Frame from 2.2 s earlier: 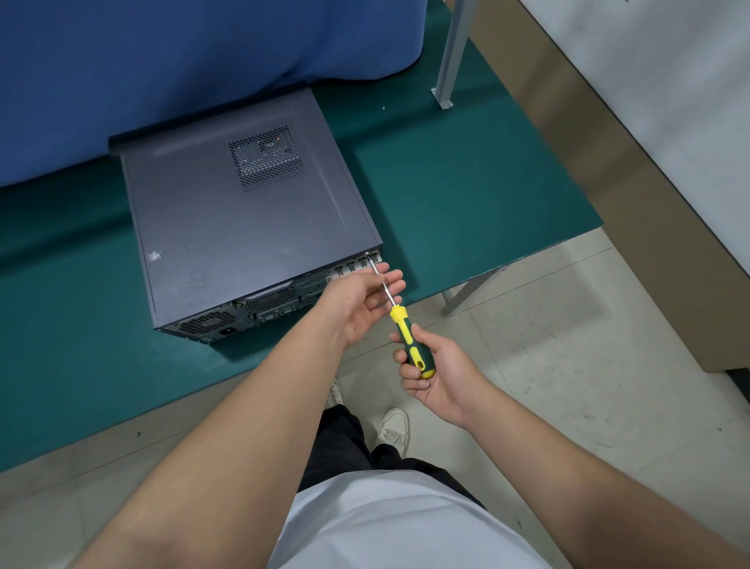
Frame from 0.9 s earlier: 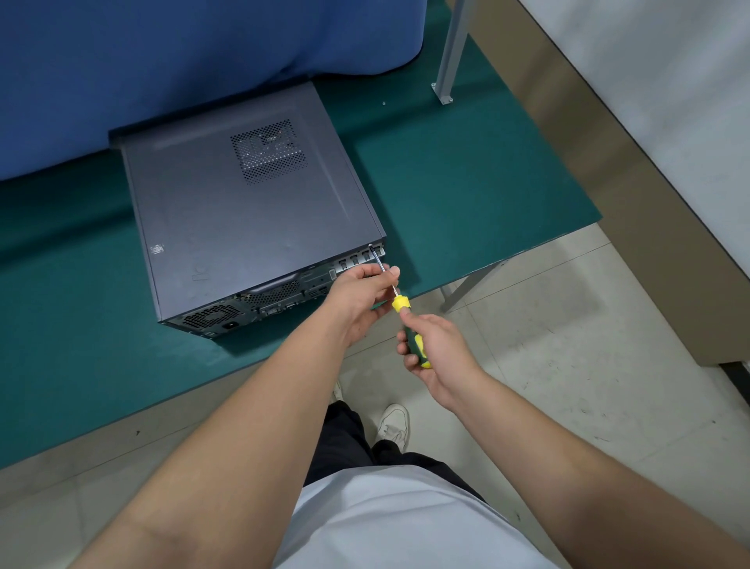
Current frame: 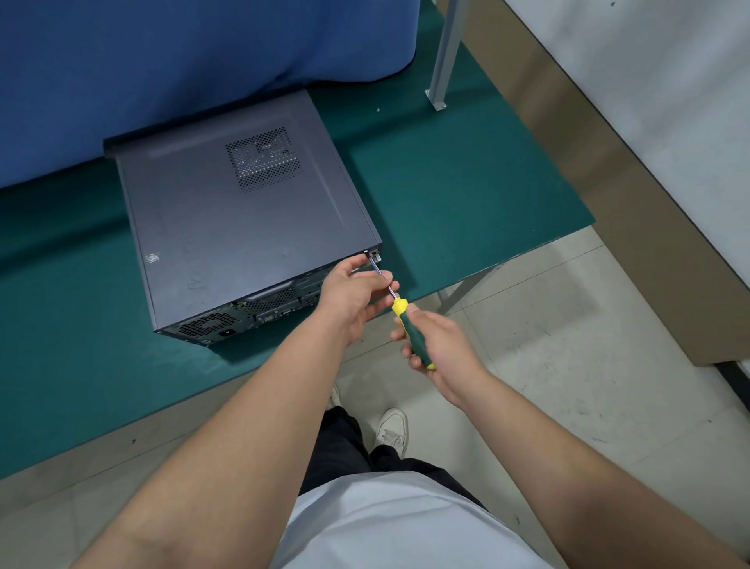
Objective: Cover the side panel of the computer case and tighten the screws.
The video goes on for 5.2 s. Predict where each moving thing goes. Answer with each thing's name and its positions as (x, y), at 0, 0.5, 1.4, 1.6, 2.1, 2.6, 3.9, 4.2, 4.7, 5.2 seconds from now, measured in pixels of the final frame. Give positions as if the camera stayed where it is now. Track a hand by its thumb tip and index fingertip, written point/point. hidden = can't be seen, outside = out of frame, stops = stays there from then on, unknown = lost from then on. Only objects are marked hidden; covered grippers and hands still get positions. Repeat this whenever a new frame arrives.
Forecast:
yellow and green screwdriver: (405, 316) (405, 317) (390, 268) (390, 189) (403, 130) (391, 97) (366, 123) (333, 184) (293, 234) (258, 281)
small silver screw: (379, 109) (379, 109) (379, 109) (379, 109) (379, 109) (380, 103) hidden hidden hidden (182, 243)
left hand: (391, 280)/(371, 263) (388, 279)/(371, 263) (358, 231)/(357, 222) (318, 189)/(323, 180) (316, 104)/(318, 90) (315, 103)/(317, 91) (326, 124)/(332, 116) (287, 197)/(296, 193) (244, 236)/(249, 236) (192, 248)/(194, 239)
right hand: (403, 310)/(402, 322) (402, 303)/(395, 323) (384, 243)/(374, 263) (362, 177)/(379, 194) (382, 127)/(385, 141) (382, 105)/(382, 105) (339, 132)/(340, 126) (293, 200)/(303, 197) (260, 252)/(266, 247) (257, 287)/(259, 284)

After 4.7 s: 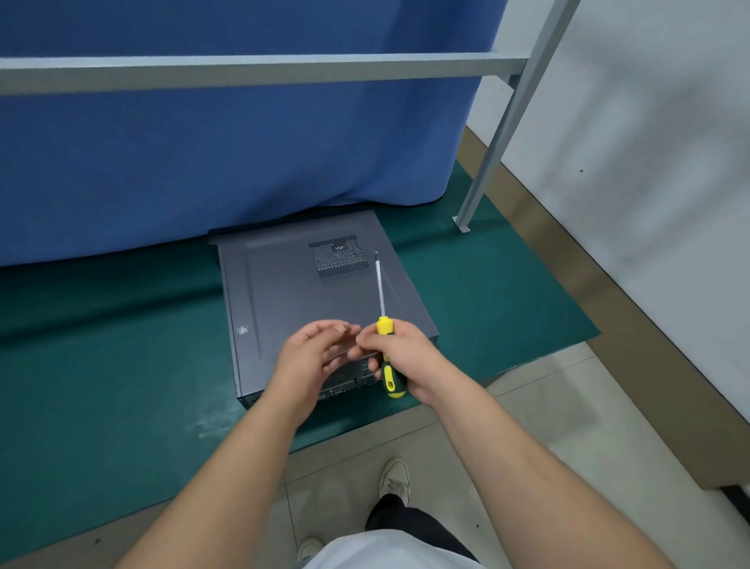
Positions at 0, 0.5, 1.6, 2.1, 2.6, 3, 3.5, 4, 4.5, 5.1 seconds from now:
yellow and green screwdriver: (386, 330) (353, 368) (338, 400) (318, 426) (323, 460) (328, 457) (325, 453) (323, 451) (327, 452) (321, 451)
small silver screw: hidden (288, 330) (265, 366) (258, 379) (301, 387) stops
left hand: (342, 328)/(346, 328) (296, 334)/(298, 327) (271, 368)/(274, 364) (263, 379)/(270, 380) (305, 392)/(311, 394) (280, 387)/(284, 368) (269, 419)/(280, 357) stops
right hand: (357, 343)/(360, 339) (354, 373)/(352, 370) (352, 406)/(347, 398) (327, 437)/(322, 432) (323, 465)/(317, 485) (327, 461)/(320, 480) (323, 458)/(316, 477) (321, 456)/(314, 470) (322, 447)/(311, 464) (308, 439)/(307, 460)

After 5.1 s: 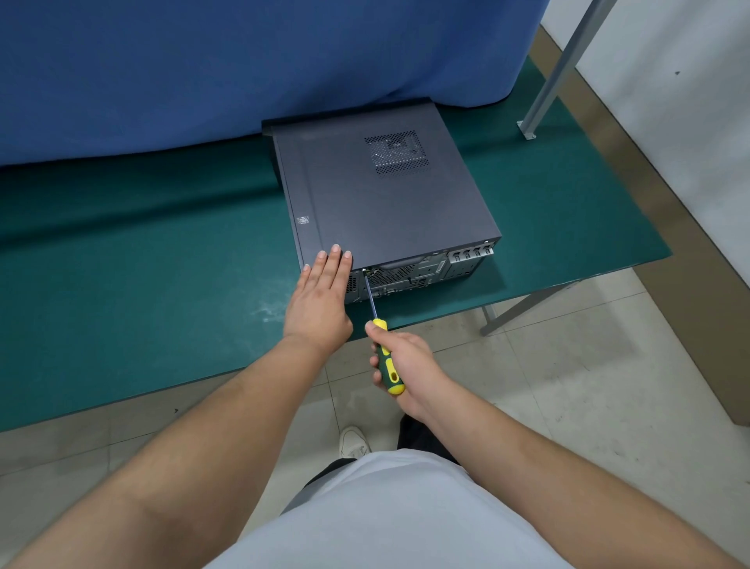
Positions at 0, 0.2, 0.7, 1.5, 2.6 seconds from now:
left hand: (335, 311)/(342, 251) (334, 310)/(342, 250) (341, 263)/(345, 253) (346, 259)/(355, 233) (346, 261)/(355, 233)

